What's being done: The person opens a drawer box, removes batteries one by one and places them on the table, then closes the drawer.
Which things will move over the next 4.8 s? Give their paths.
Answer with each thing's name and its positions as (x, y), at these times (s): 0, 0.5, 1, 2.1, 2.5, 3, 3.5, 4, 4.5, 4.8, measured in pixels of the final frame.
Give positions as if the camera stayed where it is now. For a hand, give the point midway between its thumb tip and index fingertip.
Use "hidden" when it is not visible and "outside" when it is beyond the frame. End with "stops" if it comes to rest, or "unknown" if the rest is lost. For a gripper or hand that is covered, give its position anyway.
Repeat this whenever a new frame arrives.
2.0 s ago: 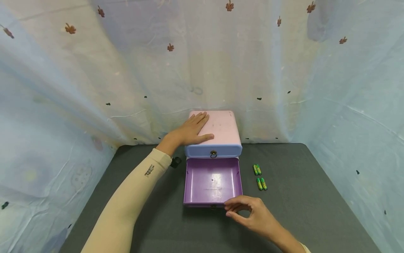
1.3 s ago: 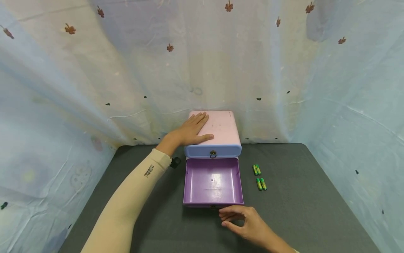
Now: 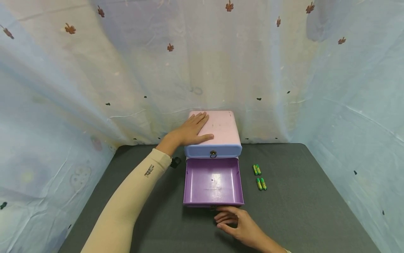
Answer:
purple drawer with ring pull: (213, 183) (213, 183) (213, 183) (213, 183) (214, 183) (214, 181) (214, 179) (214, 178) (213, 175) (213, 173)
right hand: (215, 220) (214, 219) (212, 217) (211, 215) (212, 213) (212, 209) (212, 202) (212, 198) (212, 192) (211, 189)

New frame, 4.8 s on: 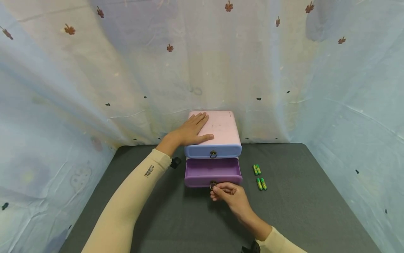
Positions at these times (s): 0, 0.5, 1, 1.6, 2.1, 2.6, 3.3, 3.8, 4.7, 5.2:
purple drawer with ring pull: (213, 174) (213, 172) (213, 170) (213, 168) (213, 166) (212, 165) stops
right hand: (211, 190) (211, 186) (210, 181) (211, 176) (211, 173) (211, 171) (210, 170) (210, 170) (211, 170) (212, 173)

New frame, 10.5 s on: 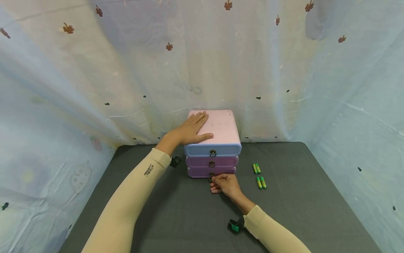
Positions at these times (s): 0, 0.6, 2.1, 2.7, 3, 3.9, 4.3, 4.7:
purple drawer with ring pull: (211, 172) (212, 174) (212, 179) (212, 182) (212, 183) (212, 186) (212, 187) (212, 189)
right hand: (209, 180) (209, 182) (209, 193) (209, 199) (209, 202) (210, 210) (210, 213) (210, 216)

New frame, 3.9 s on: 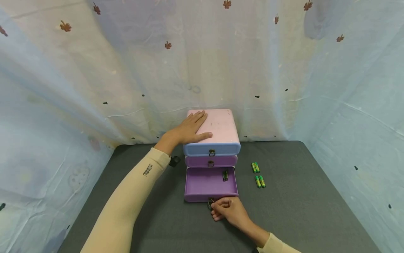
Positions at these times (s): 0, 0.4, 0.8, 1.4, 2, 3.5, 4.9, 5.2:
right hand: (209, 209) (209, 212) (210, 216) (210, 220) (211, 221) (217, 213) (229, 184) (228, 184)

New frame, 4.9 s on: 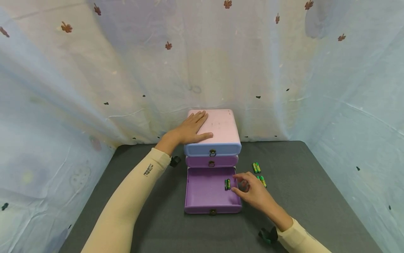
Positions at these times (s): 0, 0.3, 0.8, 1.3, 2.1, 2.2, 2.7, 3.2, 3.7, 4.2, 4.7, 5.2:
black and silver battery: (226, 185) (226, 185) (226, 185) (226, 185) (226, 183) (226, 183) (226, 184) (226, 184) (227, 184) (231, 183) (238, 182) (246, 185)
right hand: (230, 185) (229, 184) (226, 185) (224, 186) (223, 186) (223, 186) (223, 187) (222, 187) (224, 186) (228, 184) (234, 184) (243, 187)

